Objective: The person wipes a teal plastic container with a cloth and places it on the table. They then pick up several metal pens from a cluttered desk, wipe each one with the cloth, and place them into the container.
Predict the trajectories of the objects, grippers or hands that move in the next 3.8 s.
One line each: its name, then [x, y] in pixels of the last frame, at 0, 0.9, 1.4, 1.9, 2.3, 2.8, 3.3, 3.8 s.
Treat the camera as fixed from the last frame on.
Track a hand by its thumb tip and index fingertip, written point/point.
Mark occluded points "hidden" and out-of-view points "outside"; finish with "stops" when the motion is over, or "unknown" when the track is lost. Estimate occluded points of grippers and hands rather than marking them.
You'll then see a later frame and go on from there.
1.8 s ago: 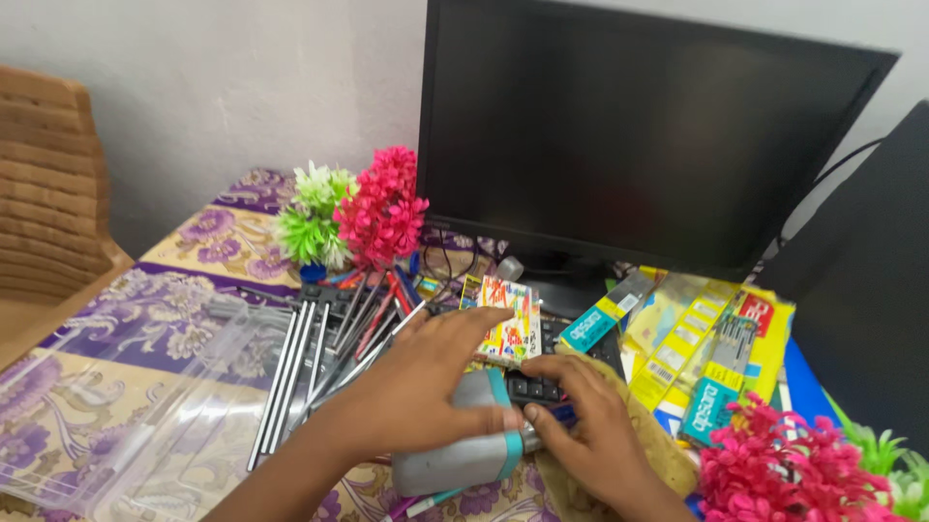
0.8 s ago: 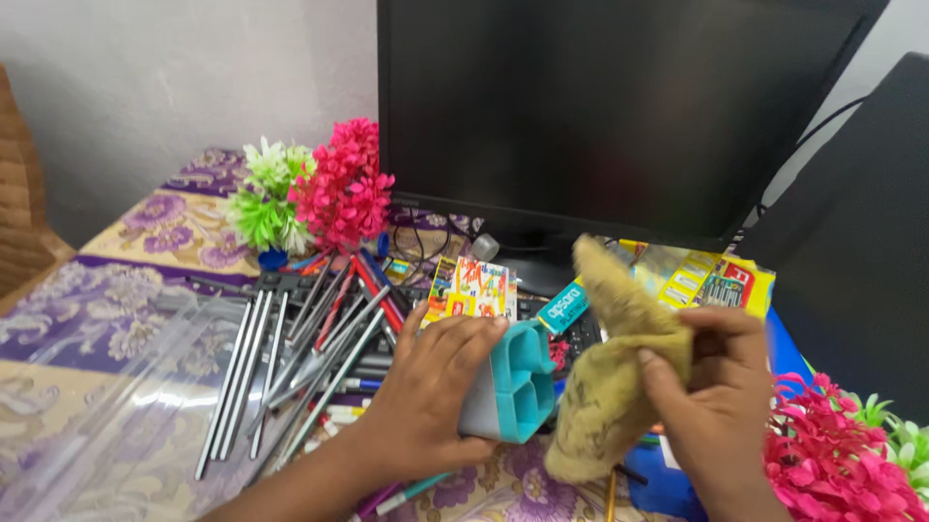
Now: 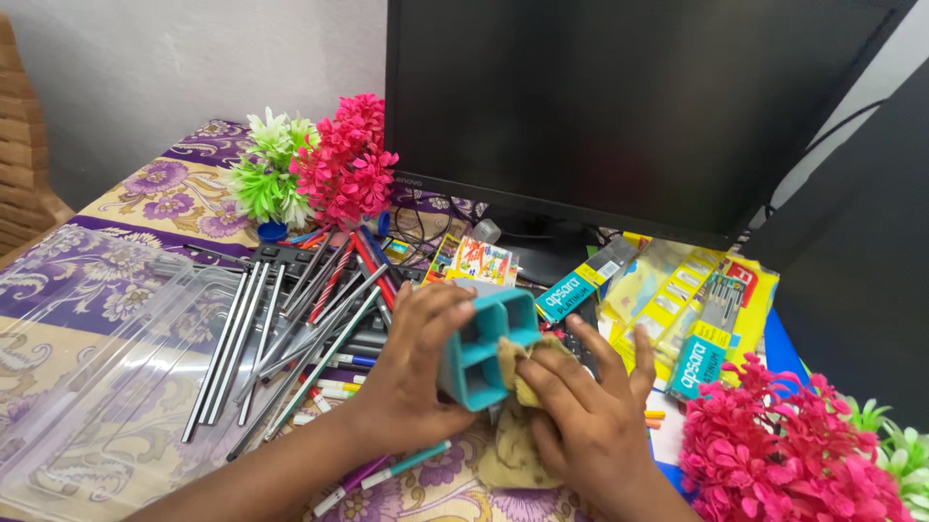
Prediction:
teal and grey plastic pen holder: [485, 345] [501, 363] [502, 363] [510, 352] [503, 348] [506, 348] [496, 348] [506, 344]
stained yellow cloth: [523, 423] [573, 435] [574, 411] [583, 421] [540, 428] [551, 462] [546, 439] [524, 464]
left hand: [480, 404]/[472, 309] [477, 420]/[484, 310] [473, 432]/[518, 351] [484, 422]/[512, 351] [501, 418]/[496, 331] [501, 419]/[521, 364] [516, 434]/[529, 371] [516, 429]/[550, 404]
right hand: [532, 412]/[513, 360] [577, 437]/[573, 403] [542, 428]/[530, 367] [557, 406]/[544, 372] [525, 435]/[517, 406] [524, 451]/[506, 426] [524, 450]/[510, 398] [527, 438]/[516, 417]

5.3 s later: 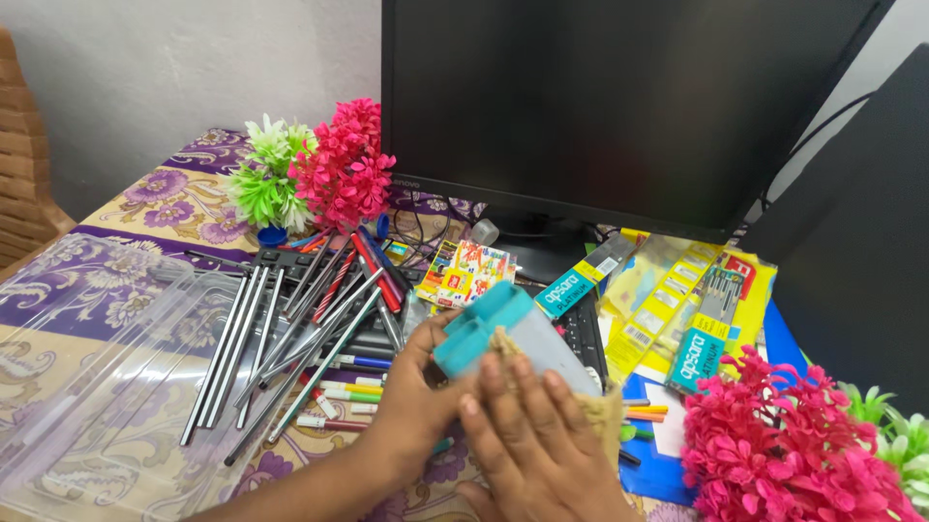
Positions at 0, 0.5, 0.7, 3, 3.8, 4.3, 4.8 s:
teal and grey plastic pen holder: [508, 345] [501, 376] [508, 378] [520, 389] [554, 316] [493, 232] [515, 268]
stained yellow cloth: [588, 413] [552, 432] [567, 430] [550, 494] [563, 441] [551, 342] [591, 362]
left hand: [484, 371]/[472, 330] [492, 394]/[472, 326] [492, 393]/[471, 338] outside/[548, 476] [571, 394]/[557, 236] [518, 298]/[496, 181] [514, 310]/[509, 221]
right hand: [456, 477]/[470, 395] [511, 417]/[548, 317] [514, 429]/[558, 311] [529, 455]/[560, 344] [542, 387]/[624, 285] [518, 252]/[566, 169] [595, 274]/[565, 215]

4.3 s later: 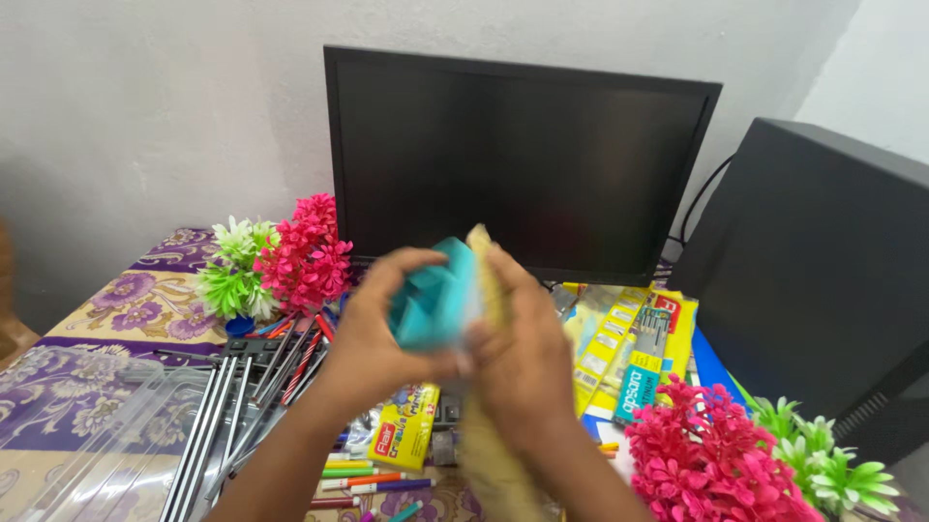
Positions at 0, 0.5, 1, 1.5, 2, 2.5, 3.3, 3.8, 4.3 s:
teal and grey plastic pen holder: [438, 304] [462, 332] [455, 336] [479, 361] [439, 296] [429, 336] [255, 360] [264, 278] [119, 271]
stained yellow cloth: [491, 391] [524, 405] [476, 416] [521, 428] [488, 452] [468, 405] [505, 409] [507, 440] [552, 447]
left hand: [464, 357]/[439, 261] [462, 368]/[454, 292] [413, 322]/[445, 318] [445, 361]/[464, 341] [464, 349]/[398, 285] [452, 364]/[433, 298] [282, 398]/[291, 290] [310, 319]/[284, 246] [186, 304]/[133, 236]
right hand: [458, 320]/[491, 252] [518, 333]/[496, 286] [501, 340]/[524, 300] [562, 322]/[512, 303] [488, 333]/[468, 331] [490, 323]/[479, 289] [508, 338]/[514, 315] [478, 410]/[476, 362] [423, 437]/[408, 381]

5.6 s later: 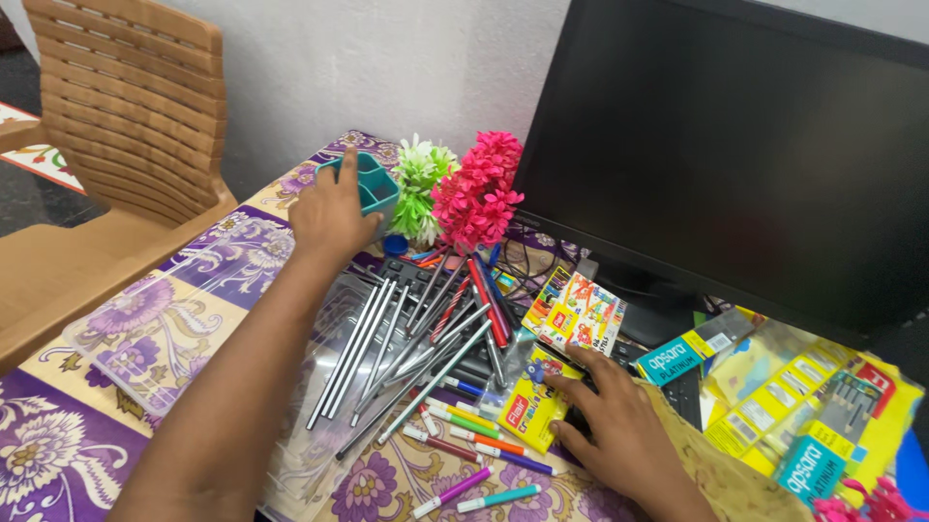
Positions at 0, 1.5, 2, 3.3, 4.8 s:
teal and grey plastic pen holder: [366, 194] [339, 201] stops
stained yellow cloth: [714, 464] [731, 490] [663, 436] [697, 515] [767, 517]
silver and black pencil: hidden hidden [634, 324] hidden [679, 350]
left hand: [380, 222]/[350, 146] [453, 287]/[441, 281] [638, 251]/[635, 249] [721, 347]/[711, 344] [671, 299]/[618, 319]
right hand: [558, 428]/[550, 375] [558, 425]/[557, 377] [656, 465]/[655, 403] [695, 388]/[665, 354] [745, 412]/[768, 376]

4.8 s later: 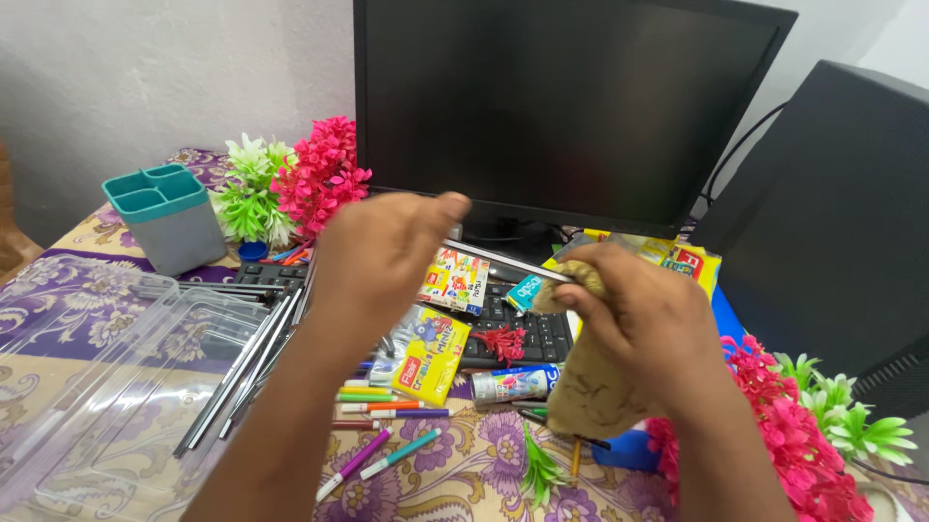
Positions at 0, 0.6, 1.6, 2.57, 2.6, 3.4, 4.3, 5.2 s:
stained yellow cloth: [592, 370] [540, 364] [526, 369] [526, 371] [527, 373] [537, 373] [500, 301] [553, 337]
silver and black pencil: [508, 261] [540, 286] [96, 157] [193, 180] stops
silver and black pencil: hidden hidden hidden hidden hidden hidden [468, 302] [490, 228]
left hand: [470, 211]/[444, 246] [537, 296]/[502, 297] [84, 141]/[85, 143] [283, 239]/[261, 225] [293, 253]/[268, 237] [311, 275]/[283, 267] [472, 303]/[468, 295] [474, 221]/[460, 201]
right hand: [559, 292]/[571, 258] [564, 247]/[544, 249] [522, 283]/[514, 279] [510, 290]/[510, 280] [510, 290]/[511, 279] [511, 293]/[513, 279] [496, 308]/[493, 265] [555, 282]/[565, 254]

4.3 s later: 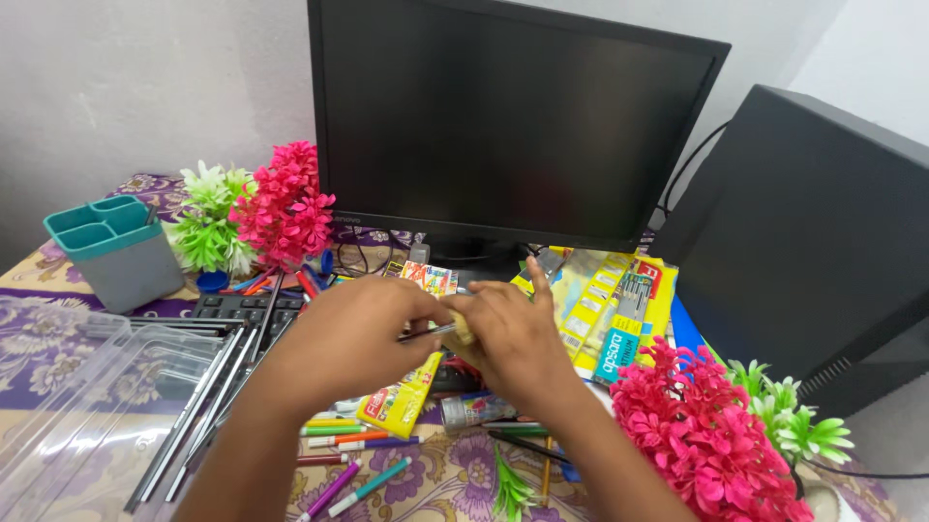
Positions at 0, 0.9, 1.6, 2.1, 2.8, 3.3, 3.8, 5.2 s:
stained yellow cloth: [464, 328] [516, 364] [513, 352] [506, 388] [488, 404] [516, 426] [545, 384] [484, 380]
silver and black pencil: [433, 331] [449, 260] [422, 212] [521, 314] [513, 307] [516, 313] [519, 321] [456, 198]
left hand: [436, 333]/[432, 324] [433, 254]/[418, 235] [436, 244]/[451, 249] [512, 332]/[517, 311] [504, 320]/[500, 315] [516, 311]/[508, 359] [513, 341]/[499, 333] [425, 247]/[425, 248]
right hand: [461, 335]/[456, 293] [515, 309]/[524, 281] [523, 293]/[531, 261] [541, 296]/[544, 289] [572, 290]/[517, 285] [599, 275]/[538, 299] [633, 257]/[580, 273] [523, 279]/[488, 286]

